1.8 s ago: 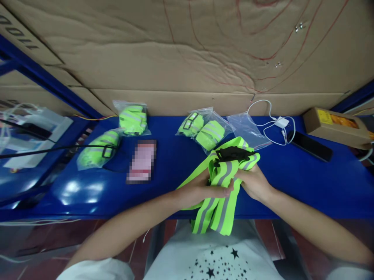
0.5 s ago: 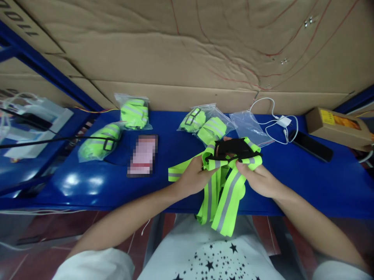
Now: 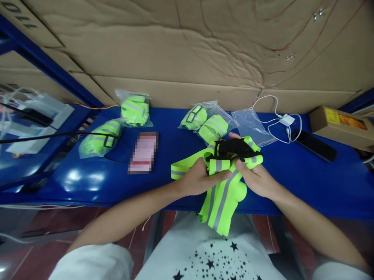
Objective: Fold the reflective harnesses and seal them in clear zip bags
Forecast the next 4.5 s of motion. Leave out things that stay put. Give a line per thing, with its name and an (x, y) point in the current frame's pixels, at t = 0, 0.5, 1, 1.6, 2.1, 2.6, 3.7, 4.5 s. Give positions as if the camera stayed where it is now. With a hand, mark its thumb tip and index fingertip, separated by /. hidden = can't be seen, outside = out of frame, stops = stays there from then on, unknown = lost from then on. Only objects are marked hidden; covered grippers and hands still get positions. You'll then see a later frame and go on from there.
neon green reflective harness: (226, 177) (217, 176) (223, 155) (227, 168) (223, 167) (223, 164) (223, 167) (225, 167)
left hand: (232, 173)/(236, 161) (229, 174)/(238, 158) (248, 155)/(244, 141) (236, 170)/(241, 169) (231, 164)/(235, 164) (235, 172)/(241, 171) (231, 171)/(231, 166) (232, 175)/(245, 171)
right hand: (233, 161)/(219, 150) (222, 174)/(219, 129) (220, 125)/(240, 136) (219, 131)/(210, 123) (219, 137)/(205, 127) (210, 142)/(213, 128) (213, 135)/(215, 137) (208, 144)/(212, 141)

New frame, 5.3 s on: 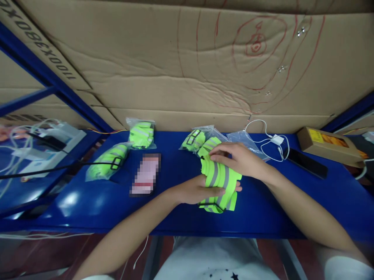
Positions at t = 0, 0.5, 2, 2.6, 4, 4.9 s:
neon green reflective harness: (220, 180) (224, 203) (213, 191) (215, 187) (219, 198) (224, 170)
left hand: (228, 192)/(239, 185) (214, 198)/(232, 191) (226, 201)/(236, 183) (230, 195)/(235, 196) (225, 199)/(226, 195) (224, 176)/(225, 169)
right hand: (210, 160)/(208, 159) (208, 185)/(199, 161) (211, 165)/(213, 162) (210, 157)/(207, 155) (214, 197)/(194, 165) (216, 156)/(213, 136)

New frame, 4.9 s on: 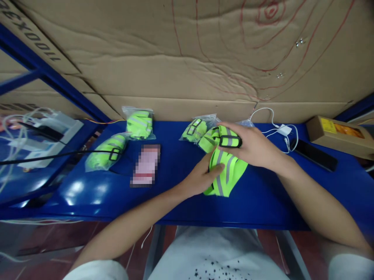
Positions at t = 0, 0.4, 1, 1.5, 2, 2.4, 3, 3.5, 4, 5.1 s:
neon green reflective harness: (226, 162) (230, 156) (223, 160) (221, 172) (224, 162) (222, 164) (226, 172) (226, 171) (233, 167) (215, 169)
left hand: (226, 169)/(227, 161) (229, 172)/(226, 161) (223, 166)/(214, 153) (234, 187)/(236, 162) (230, 181)/(226, 178) (226, 185)/(228, 173) (228, 201)/(235, 181) (229, 198)/(237, 182) (228, 189)/(232, 190) unknown
right hand: (219, 147)/(215, 125) (223, 144)/(221, 123) (217, 150)/(213, 127) (230, 165)/(202, 141) (216, 155)/(215, 144) (216, 160)/(217, 159) (217, 157)/(211, 156) (218, 146)/(209, 145) (222, 144)/(213, 147) (211, 166)/(197, 164)

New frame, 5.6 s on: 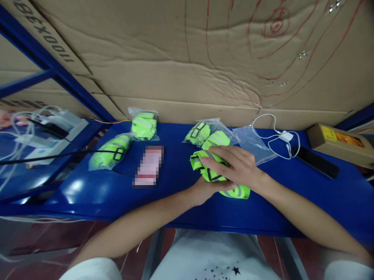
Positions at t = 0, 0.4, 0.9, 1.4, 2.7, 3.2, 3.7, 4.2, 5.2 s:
neon green reflective harness: (217, 173) (219, 172) (228, 171) (225, 168) (214, 180) (227, 159) (236, 151) (227, 160) (239, 187)
clear zip bag: (255, 144) (255, 144) (255, 144) (255, 144) (255, 144) (255, 144) (255, 144) (255, 144) (246, 144)
left hand: (240, 186)/(236, 168) (239, 193)/(232, 189) (232, 207)/(230, 203) (219, 195)/(225, 190) (227, 195)/(223, 194) (225, 168)/(213, 161) (226, 166)/(223, 146) (229, 166)/(223, 151) (244, 194)/(242, 178)
right hand: (213, 165)/(199, 163) (215, 160)/(209, 142) (222, 163)/(216, 155) (218, 154)/(211, 155) (212, 177)/(211, 158) (225, 158)/(229, 143) (232, 156)/(246, 140) (234, 155)/(225, 148) (252, 160)/(249, 157)

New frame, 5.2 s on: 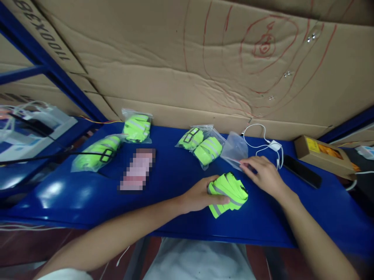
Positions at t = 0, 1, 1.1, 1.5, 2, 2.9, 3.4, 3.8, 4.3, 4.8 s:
neon green reflective harness: (227, 194) (223, 186) (222, 182) (218, 175) (217, 170) (224, 178) (225, 174) (223, 170) (233, 162) (228, 166)
clear zip bag: (236, 151) (227, 152) (223, 150) (225, 147) (229, 147) (232, 162) (235, 160) (230, 155) (235, 148) (230, 152)
left hand: (232, 201)/(231, 185) (229, 190)/(229, 177) (227, 185)/(226, 171) (223, 174)/(219, 165) (220, 176)/(211, 164) (228, 201)/(217, 158) (218, 172)/(218, 159) (216, 166)/(218, 162) (219, 176)/(218, 159) (217, 173)/(213, 171)
right hand: (242, 167)/(239, 164) (239, 175)/(232, 172) (240, 173)/(235, 169) (236, 176)/(232, 173) (237, 175)/(240, 178) (222, 187)/(220, 177) (219, 186)/(216, 172) (218, 189)/(218, 170) (231, 172)/(233, 160) (224, 180)/(228, 163)

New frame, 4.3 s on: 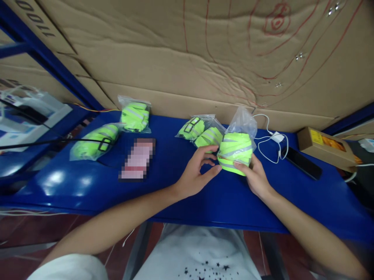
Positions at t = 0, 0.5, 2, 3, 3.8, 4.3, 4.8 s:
neon green reflective harness: (235, 153) (230, 156) (230, 155) (222, 158) (219, 150) (228, 155) (227, 168)
clear zip bag: (238, 138) (234, 141) (230, 146) (218, 152) (217, 149) (227, 156) (228, 171)
left hand: (221, 166)/(220, 149) (219, 164)/(214, 162) (213, 159)/(215, 159) (222, 164)/(220, 150) (223, 166)/(220, 153) (221, 170)/(218, 169) (224, 184)/(230, 157)
right hand: (233, 163)/(235, 151) (226, 170)/(230, 154) (227, 164)/(225, 158) (223, 176)/(227, 152) (225, 169)/(223, 167) (230, 163)/(230, 172) (244, 188)/(236, 188)

